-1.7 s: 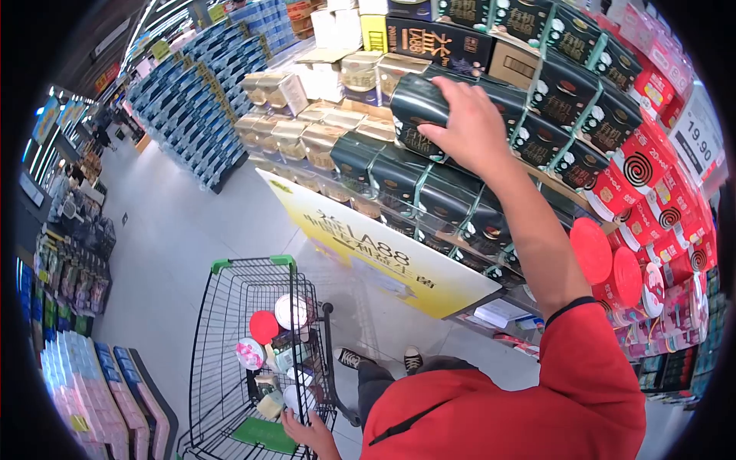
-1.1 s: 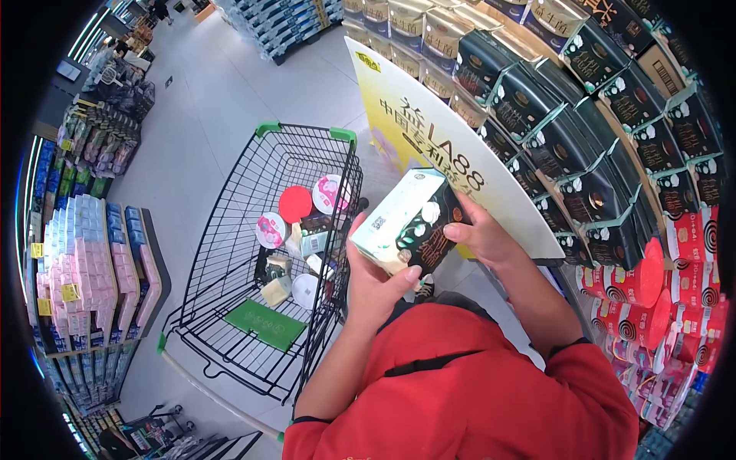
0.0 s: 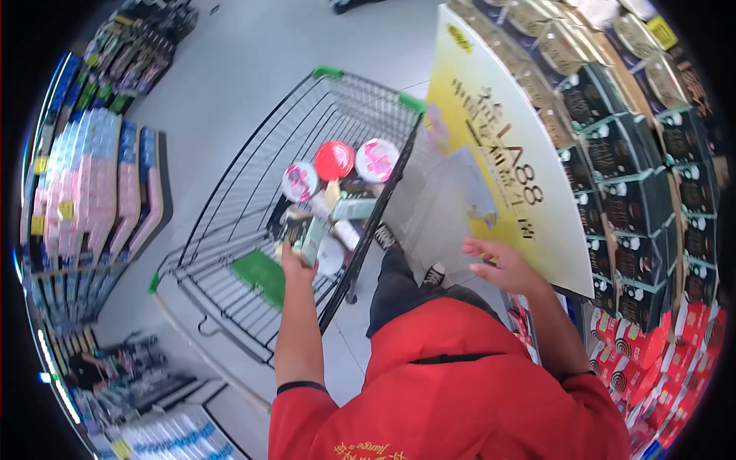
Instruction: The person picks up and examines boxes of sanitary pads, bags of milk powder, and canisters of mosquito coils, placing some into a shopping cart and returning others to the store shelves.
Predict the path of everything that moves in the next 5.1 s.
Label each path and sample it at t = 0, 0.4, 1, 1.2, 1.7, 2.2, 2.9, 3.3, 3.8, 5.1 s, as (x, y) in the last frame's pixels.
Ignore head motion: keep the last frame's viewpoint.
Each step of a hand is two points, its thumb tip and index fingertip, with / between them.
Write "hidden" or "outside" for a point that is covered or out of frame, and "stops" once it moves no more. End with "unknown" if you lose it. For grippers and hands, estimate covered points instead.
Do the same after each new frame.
shopping cart with green trim: (293, 219) (293, 219) (329, 200) (338, 209) (342, 240) (355, 272) (391, 379) (425, 402) (451, 399) (485, 346)
dark green sanitary pad pack: (302, 236) (318, 239) (308, 249) stops
pink mosquito coil canister: (377, 161) (377, 161) (377, 161) (377, 161) (377, 161) (377, 161) (377, 161) (377, 161) (377, 161) (426, 346)
left hand: (284, 239)/(294, 238) (301, 238)/(312, 245) (349, 271)/(343, 275) (357, 275)/(348, 284) (349, 303)/(339, 306) (329, 344)/(321, 338) (322, 371)/(316, 374) (340, 380)/(334, 380) (350, 365)/(347, 362) (385, 373)/(386, 360)
right hand: (471, 271)/(463, 242) (472, 266)/(465, 240) (474, 269)/(466, 247) (476, 279)/(467, 257) (494, 293)/(489, 271) (442, 336)/(446, 313) (436, 385)/(441, 378) (444, 409)/(447, 408) (442, 420)/(444, 420) (440, 375)/(435, 347)

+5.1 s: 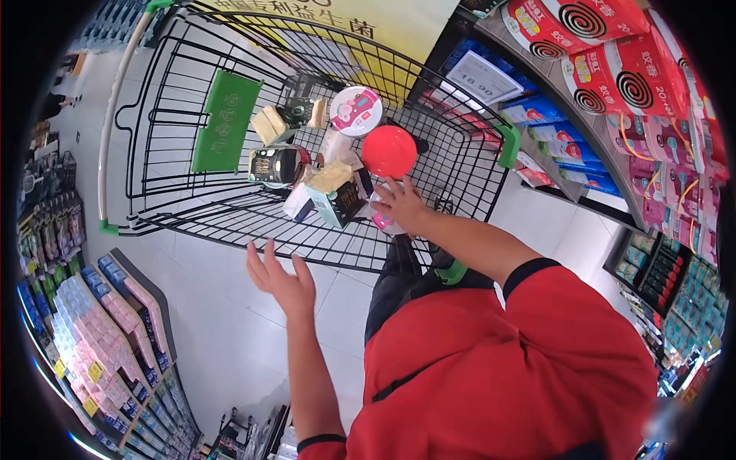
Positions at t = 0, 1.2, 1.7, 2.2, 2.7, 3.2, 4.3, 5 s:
pink mosquito coil canister: (391, 214) (466, 218) (538, 222) (575, 219) (657, 214) hidden hidden hidden
left hand: (292, 259)/(270, 241) (413, 251)/(398, 207) (552, 241)/(528, 179) (548, 224)/(582, 187) (679, 225)/(666, 182) unknown
right hand: (409, 231)/(374, 202) (522, 243)/(475, 133) (639, 225)/(566, 146) (662, 278)/(629, 160) (673, 303)/(708, 213) unknown

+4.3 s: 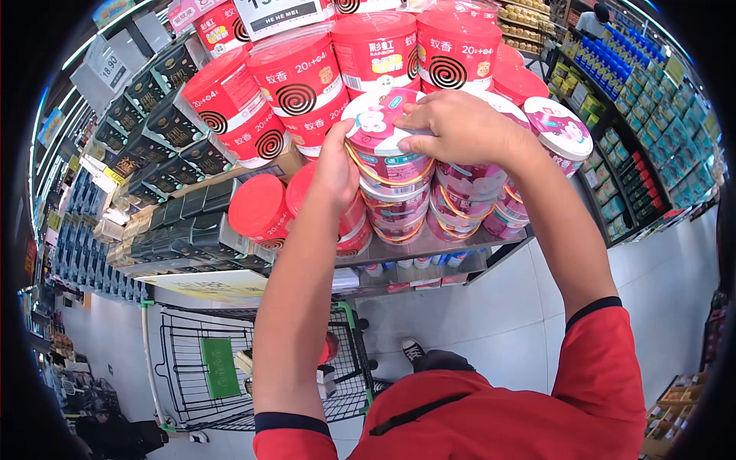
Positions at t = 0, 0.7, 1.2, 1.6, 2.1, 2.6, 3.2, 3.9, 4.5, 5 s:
red mosquito coil canister: (329, 347) (329, 347) (329, 347) (329, 347) (320, 345) (294, 365) (320, 376) (288, 178) (313, 170) (311, 167)
left hand: (350, 116)/(374, 110) (328, 130)/(346, 125) (301, 387)/(302, 387) (318, 414)/(319, 414) (322, 439)/(321, 437) (289, 418)/(285, 404) (291, 412)/(303, 384) (308, 409)/(308, 384) (312, 415)/(309, 395) (324, 409)/(320, 391)
right hand: (406, 139)/(409, 125) (412, 174)/(407, 138) (387, 354)/(381, 348) (322, 368)/(308, 347) (315, 367)/(294, 338) (269, 362)/(260, 345) (317, 388)/(293, 335) (274, 222)/(237, 149) (291, 198)/(271, 138) (295, 192)/(278, 151)

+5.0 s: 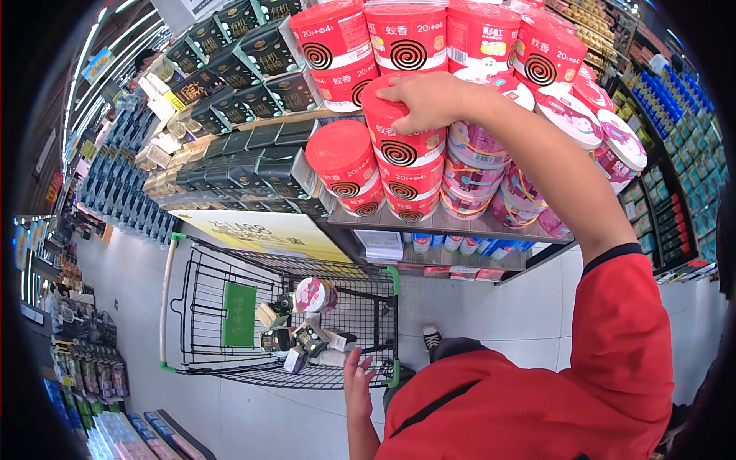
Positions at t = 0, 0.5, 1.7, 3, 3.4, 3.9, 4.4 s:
shopping cart with green trim: (282, 316) (282, 316) (276, 337) (263, 346) (256, 334) (256, 317) (255, 323)
pink mosquito coil canister: (314, 296) (314, 296) (314, 296) (314, 296) (314, 296) (312, 323) (309, 332)
left hand: (358, 368)/(354, 350) (372, 378)/(356, 366) (372, 434)/(359, 417) (359, 414)/(347, 408) (320, 356)/(299, 344) (319, 326)/(307, 309) (315, 331)/(289, 319)
right hand: (401, 131)/(385, 93) (392, 272)/(369, 247) (379, 412)/(374, 405) (376, 363)/(370, 361) (363, 361)/(367, 358) stops

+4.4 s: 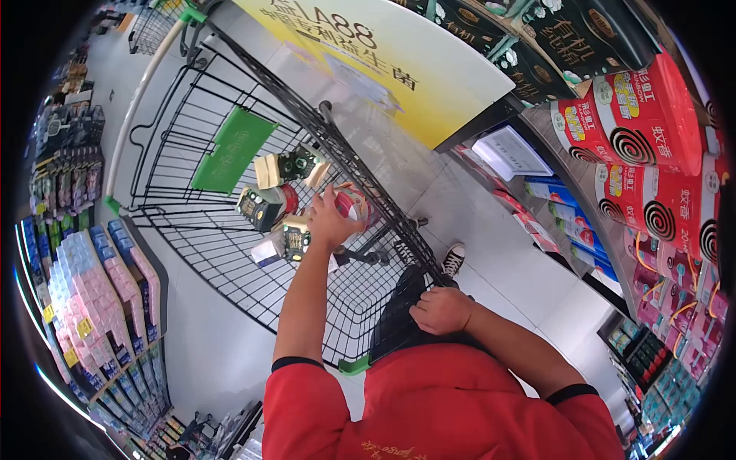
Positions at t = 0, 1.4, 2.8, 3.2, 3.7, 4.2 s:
shopping cart with green trim: (282, 201) outside stops
pink mosquito coil canister: (346, 210) (645, 373) hidden hidden hidden hidden
left hand: (361, 224)/(329, 186) outside/(672, 369) unknown
right hand: (420, 322)/(425, 316) (626, 424)/(641, 378) (591, 398)/(603, 378) (592, 391)/(601, 370) (581, 382)/(586, 359) (557, 354)/(555, 331)

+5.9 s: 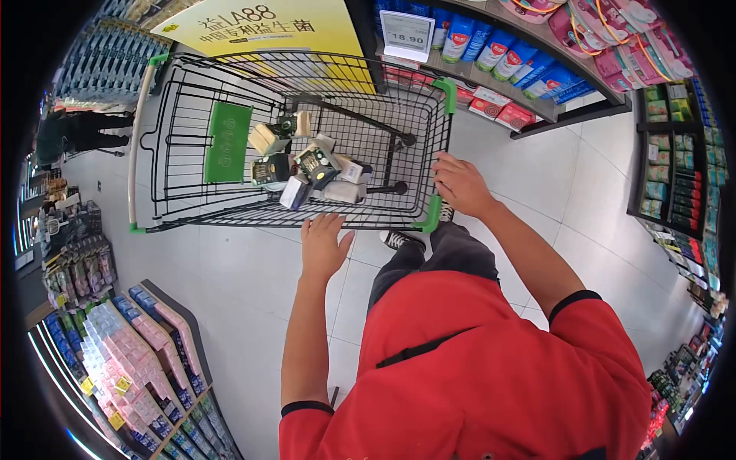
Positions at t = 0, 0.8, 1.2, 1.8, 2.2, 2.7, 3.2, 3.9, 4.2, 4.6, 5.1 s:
shopping cart with green trim: (293, 147) (283, 114) (290, 108) (267, 108) (235, 113) (209, 122) (194, 124) (165, 107) stops
dark green sanitary pad pack: (317, 166) (317, 166) (317, 166) (317, 153) (290, 150) (213, 103) (195, 87) (217, 7) outside hidden hidden
left hand: (351, 234)/(344, 219) (357, 219)/(350, 210) (326, 173)/(314, 153) (329, 163)/(308, 142) (304, 160)/(286, 148) (218, 121)/(224, 114) (196, 110)/(211, 100) (224, 43)/(224, 45) (235, 30)/(227, 36) (214, 43)/(208, 44) (211, 68)/(206, 67)
right hand: (441, 188)/(440, 185) (444, 159)/(442, 152) (439, 157)/(439, 151) (417, 141)/(416, 136) (376, 125)/(375, 122) (321, 118)/(321, 115) (287, 132)/(284, 125) (236, 13)/(226, 2) outside unknown

